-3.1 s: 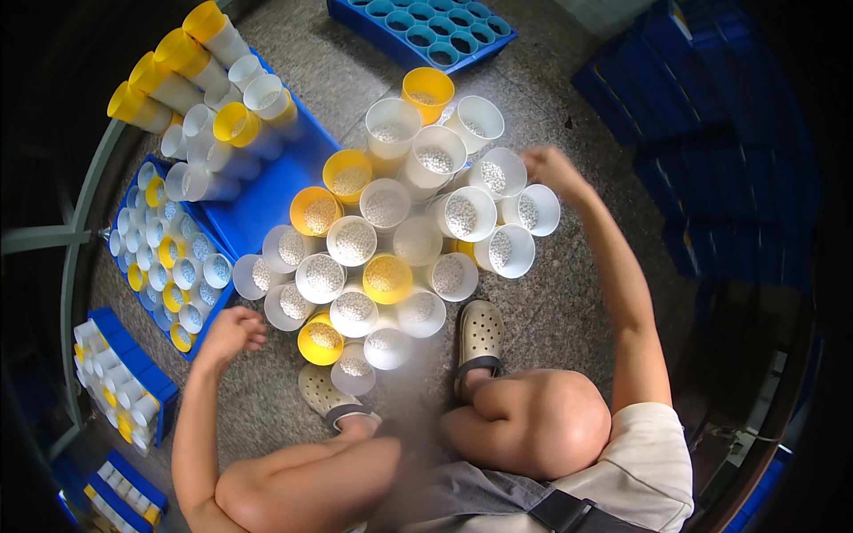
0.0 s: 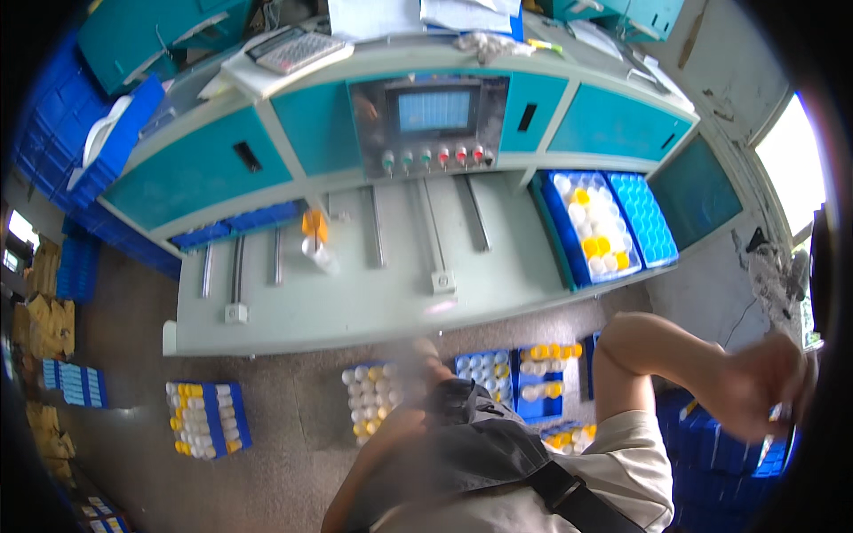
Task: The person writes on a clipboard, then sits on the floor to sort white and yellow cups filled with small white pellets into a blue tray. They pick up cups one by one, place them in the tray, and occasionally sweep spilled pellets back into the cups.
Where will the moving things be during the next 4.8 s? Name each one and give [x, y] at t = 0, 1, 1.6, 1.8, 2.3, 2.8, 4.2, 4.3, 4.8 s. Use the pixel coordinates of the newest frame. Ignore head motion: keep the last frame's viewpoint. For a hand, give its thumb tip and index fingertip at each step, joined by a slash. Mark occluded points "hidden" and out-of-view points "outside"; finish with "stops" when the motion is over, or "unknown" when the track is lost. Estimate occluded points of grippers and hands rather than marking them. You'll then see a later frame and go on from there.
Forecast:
black pen: hidden [495, 59] [355, 23] [344, 18] [342, 41] [377, 59] [371, 59] [372, 57] hidden
grey desk calculator: [296, 51] [296, 51] [284, 42] [277, 39] [265, 61] [181, 109] [198, 85] stops
left hand: [424, 429]/[419, 426] [353, 163]/[348, 150] [267, 62]/[242, 56] [257, 51]/[240, 49] [229, 81]/[225, 83] [173, 124]/[169, 126] [418, 288]/[416, 291] [420, 289]/[418, 293] [431, 291]/[427, 293]
right hand: [799, 369]/[805, 354] [500, 30]/[482, 25] [331, 20]/[337, 23] [320, 13]/[325, 18] [321, 39]/[324, 37] [363, 56]/[366, 50] [359, 55]/[364, 51] [361, 51]/[366, 50] [367, 191]/[371, 199]

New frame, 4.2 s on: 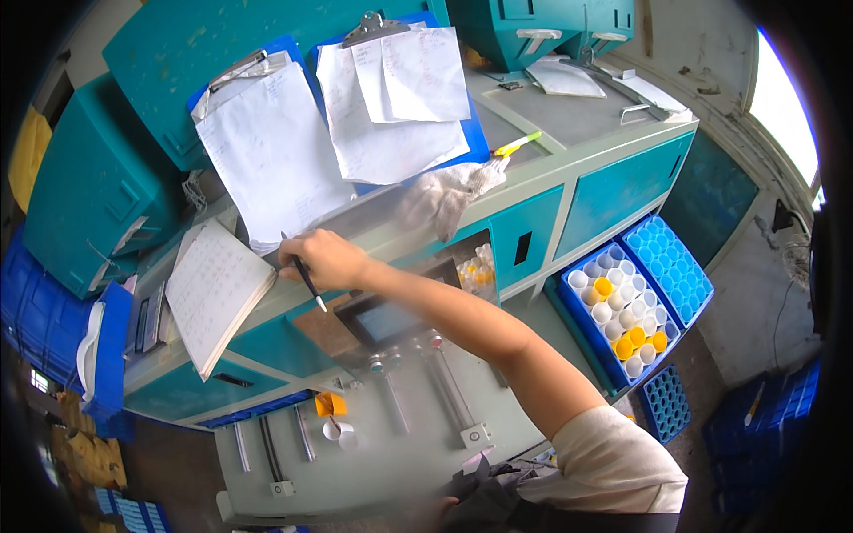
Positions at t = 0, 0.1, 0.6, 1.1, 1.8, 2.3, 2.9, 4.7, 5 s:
left hand: [447, 482]/[447, 481] [450, 481]/[449, 479] [461, 479]/[459, 477] [471, 482]/[467, 478] [481, 484]/[476, 477] [480, 483]/[479, 477] [485, 517]/[483, 510] unknown
right hand: [286, 276]/[292, 263] [286, 271]/[293, 262] [362, 446]/[370, 443] [466, 479]/[458, 474] [470, 482]/[466, 477] [475, 482]/[467, 479] [472, 520]/[465, 518] unknown

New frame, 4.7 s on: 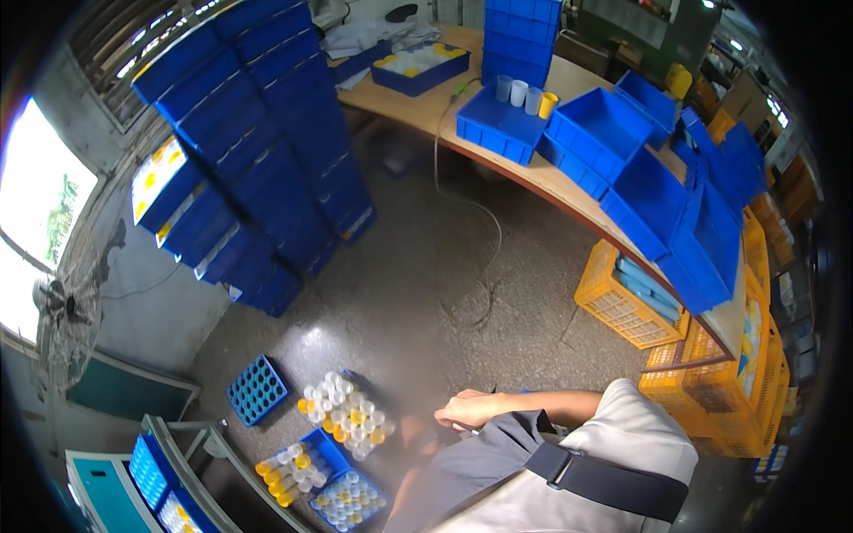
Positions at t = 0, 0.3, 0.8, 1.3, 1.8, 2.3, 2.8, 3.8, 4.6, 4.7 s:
black pen: [460, 426] [434, 294] [406, 91] [370, 44] [384, 35] [387, 38] [390, 35] [384, 37] hidden hidden
white plastic cup: hidden hidden [360, 27] [364, 30] [377, 26] [380, 32] [383, 34] [374, 44] stops
pink notepad: hidden hidden hidden hidden hidden hidden hidden [370, 41] [286, 144] [289, 140]
left hand: [431, 464]/[432, 456] [356, 319]/[362, 318] [361, 111]/[362, 109] [359, 52]/[360, 49] [353, 57]/[358, 42] [360, 65]/[362, 64] [369, 59]/[368, 58] [369, 41]/[366, 41] [269, 134]/[277, 143] [271, 132]/[277, 137]
right hand: [453, 430]/[452, 427] [418, 293]/[423, 297] [392, 88]/[395, 87] [363, 48]/[369, 36] [375, 38]/[383, 27] [378, 41]/[384, 30] [380, 39]/[387, 29] [377, 40]/[373, 38] [308, 15]/[303, 22] outside

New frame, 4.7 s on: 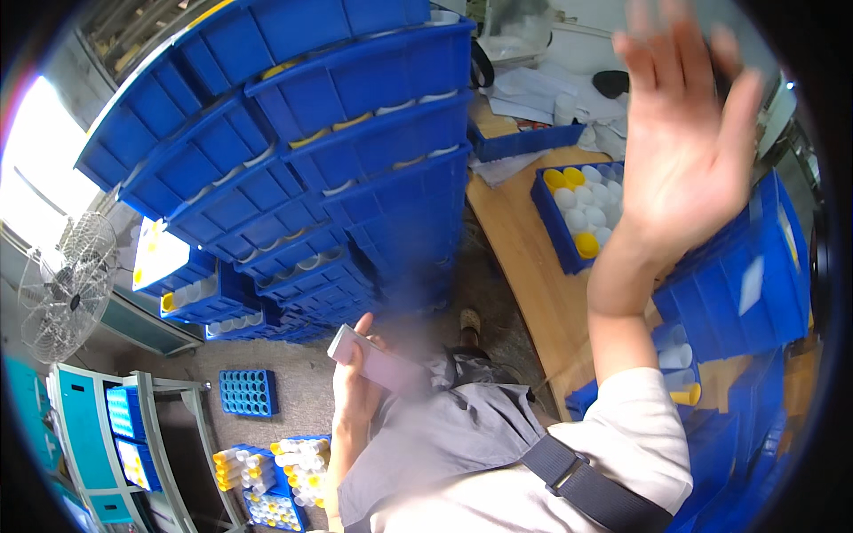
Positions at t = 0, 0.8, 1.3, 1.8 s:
pink notepad: [378, 362] [417, 481] outside outside
left hand: [351, 343]/[367, 317] [391, 481]/[387, 464] outside outside
right hand: [689, 158]/[641, 129] [368, 520]/[338, 512] outside unknown

